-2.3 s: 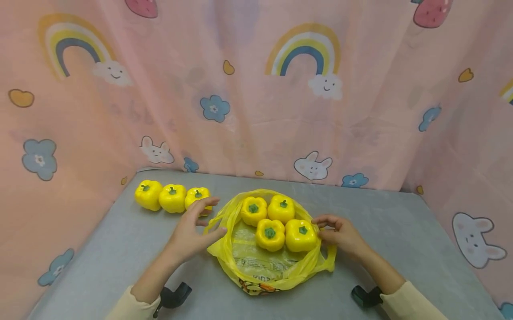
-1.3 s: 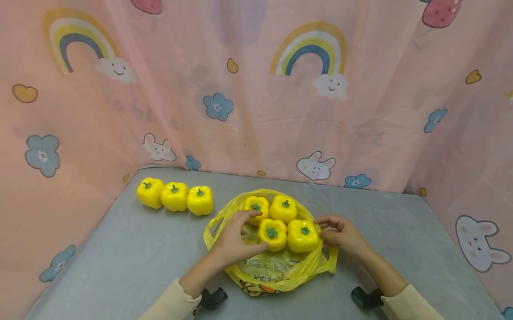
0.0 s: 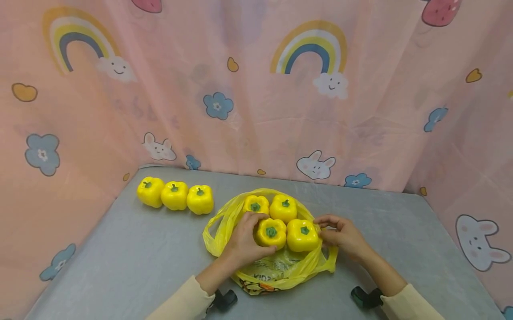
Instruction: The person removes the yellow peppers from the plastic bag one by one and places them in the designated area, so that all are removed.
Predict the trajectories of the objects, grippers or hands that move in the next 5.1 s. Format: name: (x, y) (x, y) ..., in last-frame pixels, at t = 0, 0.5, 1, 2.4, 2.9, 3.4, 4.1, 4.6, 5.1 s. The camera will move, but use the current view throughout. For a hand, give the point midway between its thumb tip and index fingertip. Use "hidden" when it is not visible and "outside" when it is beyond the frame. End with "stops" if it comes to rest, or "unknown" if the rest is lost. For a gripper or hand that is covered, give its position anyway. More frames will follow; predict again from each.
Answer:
yellow bell pepper: (272, 234) (271, 235) (266, 235) (228, 217) (209, 212) (195, 214) (186, 218) (193, 220) (195, 221)
left hand: (279, 231) (278, 233) (274, 232) (235, 214) (215, 210) (200, 211) (191, 215) (198, 216) (201, 216)

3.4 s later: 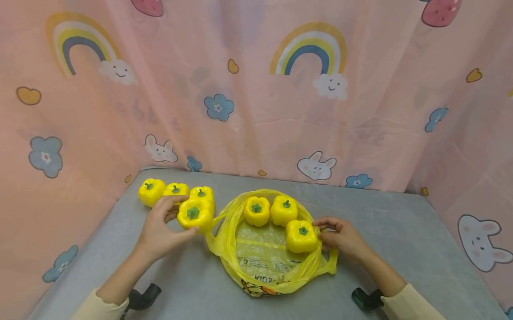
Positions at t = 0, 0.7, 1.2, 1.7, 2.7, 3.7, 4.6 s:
left hand: (201, 213) (192, 216) (199, 218) (202, 218) (203, 219) (200, 216) (244, 226)

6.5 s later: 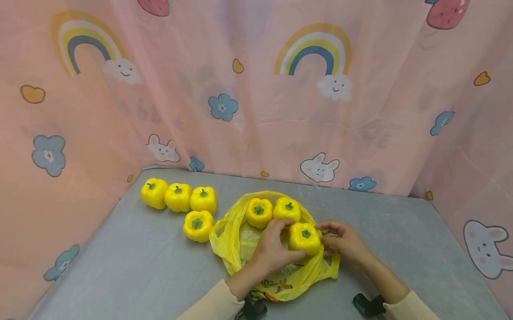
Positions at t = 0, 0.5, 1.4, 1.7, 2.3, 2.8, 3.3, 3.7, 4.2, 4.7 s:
yellow bell pepper: (305, 238) (304, 239) (292, 245) (281, 241) (249, 220) (216, 203) (185, 203) (168, 207) (164, 214) (168, 220)
left hand: (307, 235) (307, 235) (295, 242) (284, 238) (251, 218) (218, 201) (187, 199) (170, 203) (166, 210) (170, 216)

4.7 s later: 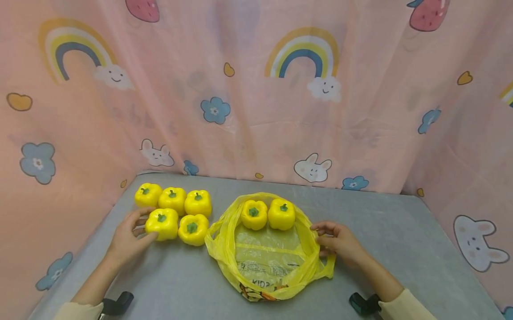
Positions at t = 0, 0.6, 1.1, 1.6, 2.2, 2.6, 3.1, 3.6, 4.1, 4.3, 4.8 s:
left hand: (165, 220) (167, 220) (164, 218) (158, 212) (168, 208) (195, 206) (230, 205) (256, 204) (277, 200) (284, 201) (292, 205)

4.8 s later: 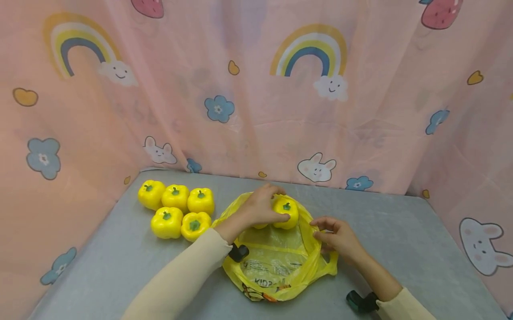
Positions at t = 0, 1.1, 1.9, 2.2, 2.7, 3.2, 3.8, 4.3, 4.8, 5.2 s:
yellow bell pepper: (286, 212) (287, 214) (281, 209) (275, 206) (258, 201) (234, 190) (202, 183) (164, 186) (139, 195) (126, 203)
left hand: (295, 204) (296, 210) (289, 205) (284, 203) (267, 197) (244, 187) (210, 181) (174, 181) (149, 190) (136, 199)

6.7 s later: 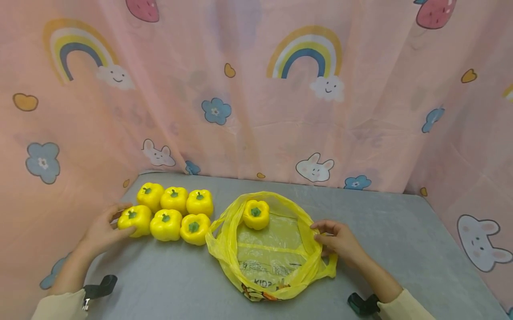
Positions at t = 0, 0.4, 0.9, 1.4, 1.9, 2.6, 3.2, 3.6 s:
left hand: (144, 215) (146, 216) (146, 215) (144, 207) (168, 202) (225, 203) (258, 208) (266, 208)

